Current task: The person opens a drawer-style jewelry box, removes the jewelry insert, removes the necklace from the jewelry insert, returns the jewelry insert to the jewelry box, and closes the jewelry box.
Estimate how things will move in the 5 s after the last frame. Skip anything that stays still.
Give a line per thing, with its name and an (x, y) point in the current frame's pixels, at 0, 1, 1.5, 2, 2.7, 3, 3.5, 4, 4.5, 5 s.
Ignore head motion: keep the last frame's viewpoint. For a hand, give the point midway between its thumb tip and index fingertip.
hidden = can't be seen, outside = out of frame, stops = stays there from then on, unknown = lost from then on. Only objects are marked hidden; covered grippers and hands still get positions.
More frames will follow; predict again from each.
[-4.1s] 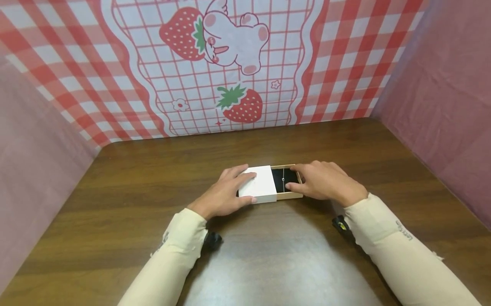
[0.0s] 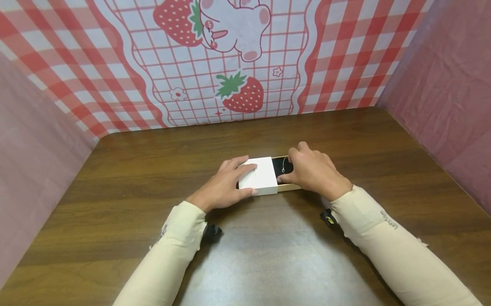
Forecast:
black square jewelry insert: (284, 168) (287, 171) (288, 170) (288, 170) (288, 169) (288, 169) (289, 168) (290, 167) (293, 165) (292, 163)
right hand: (289, 172) (291, 161) (292, 158) (292, 157) (293, 154) (293, 153) (295, 150) (299, 147) (304, 145) (306, 144)

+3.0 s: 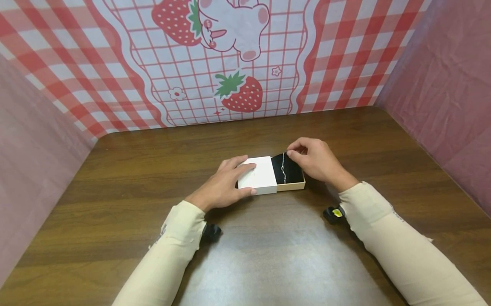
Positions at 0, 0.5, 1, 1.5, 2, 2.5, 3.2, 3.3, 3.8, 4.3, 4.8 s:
black square jewelry insert: (287, 168) (288, 167) (289, 167) (292, 164) (292, 163) (289, 158) (288, 153) (288, 153) (288, 150) (285, 147) (283, 145)
silver necklace: (282, 168) (284, 167) (286, 166) (289, 163) (289, 162) (288, 158) (286, 154) (286, 153) (286, 151) (283, 149) (282, 147)
right hand: (292, 153) (294, 149) (298, 147) (303, 145) (305, 144) (304, 142) (303, 138) (303, 138) (305, 135) (305, 132) (304, 131)

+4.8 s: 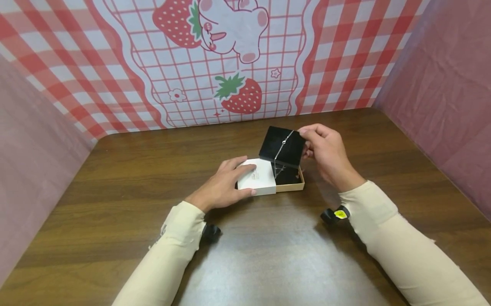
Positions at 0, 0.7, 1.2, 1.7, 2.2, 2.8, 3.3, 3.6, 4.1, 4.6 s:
black square jewelry insert: (282, 146) (284, 142) (280, 141) (278, 140) (274, 143) (268, 152) (267, 153) (265, 152) (259, 145) (255, 142)
silver necklace: (281, 148) (282, 145) (279, 142) (277, 142) (273, 145) (267, 153) (266, 155) (263, 153) (258, 148) (255, 145)
left hand: (260, 178) (260, 178) (258, 170) (253, 156) (251, 144) (256, 151) (258, 154) (256, 152) (251, 150) (249, 148)
right hand: (303, 132) (307, 130) (304, 129) (303, 129) (299, 130) (290, 135) (290, 134) (290, 134) (283, 143) (268, 155)

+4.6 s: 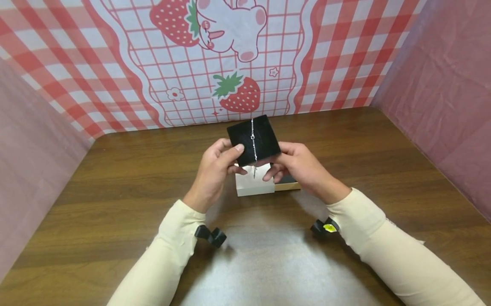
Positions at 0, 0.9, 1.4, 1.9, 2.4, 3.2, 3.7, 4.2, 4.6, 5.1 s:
black square jewelry insert: (254, 141) (249, 137) (248, 138) (247, 139) (247, 141) (252, 148) (253, 151) stops
silver necklace: (253, 144) (252, 141) (251, 143) (250, 144) (253, 143) (263, 145) (271, 145) (281, 150) (291, 161) (293, 159)
right hand: (266, 154) (265, 166) (263, 170) (264, 169) (271, 161) (284, 144) (290, 137) (294, 135) (295, 134) (298, 132)

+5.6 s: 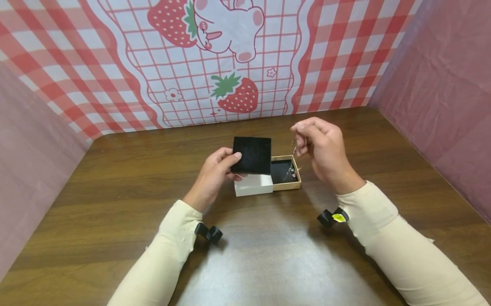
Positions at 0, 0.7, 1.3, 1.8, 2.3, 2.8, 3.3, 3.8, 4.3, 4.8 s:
black square jewelry insert: (252, 156) (254, 157) (255, 158) (256, 161) (258, 162) (259, 164) stops
silver necklace: (294, 157) (296, 156) (302, 150) (313, 147) (319, 144) (323, 143) (325, 142) (329, 145) (329, 148) (326, 150)
left hand: (245, 156) (248, 160) (249, 161) (249, 164) (250, 164) (251, 166) stops
right hand: (299, 129) (303, 126) (310, 121) (322, 114) (330, 109) (335, 108) (335, 111) (337, 113) (335, 116) (335, 120)

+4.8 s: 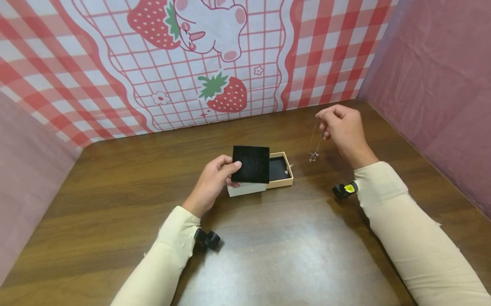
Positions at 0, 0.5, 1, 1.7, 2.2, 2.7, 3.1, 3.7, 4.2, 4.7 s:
silver necklace: (315, 145) (315, 149) (314, 150) (314, 151) (314, 152) (315, 153) (313, 153) (312, 158) hidden hidden
right hand: (322, 114) (321, 121) (319, 125) (319, 130) (318, 133) (320, 137) (320, 138) (310, 143) (302, 147) (294, 153)

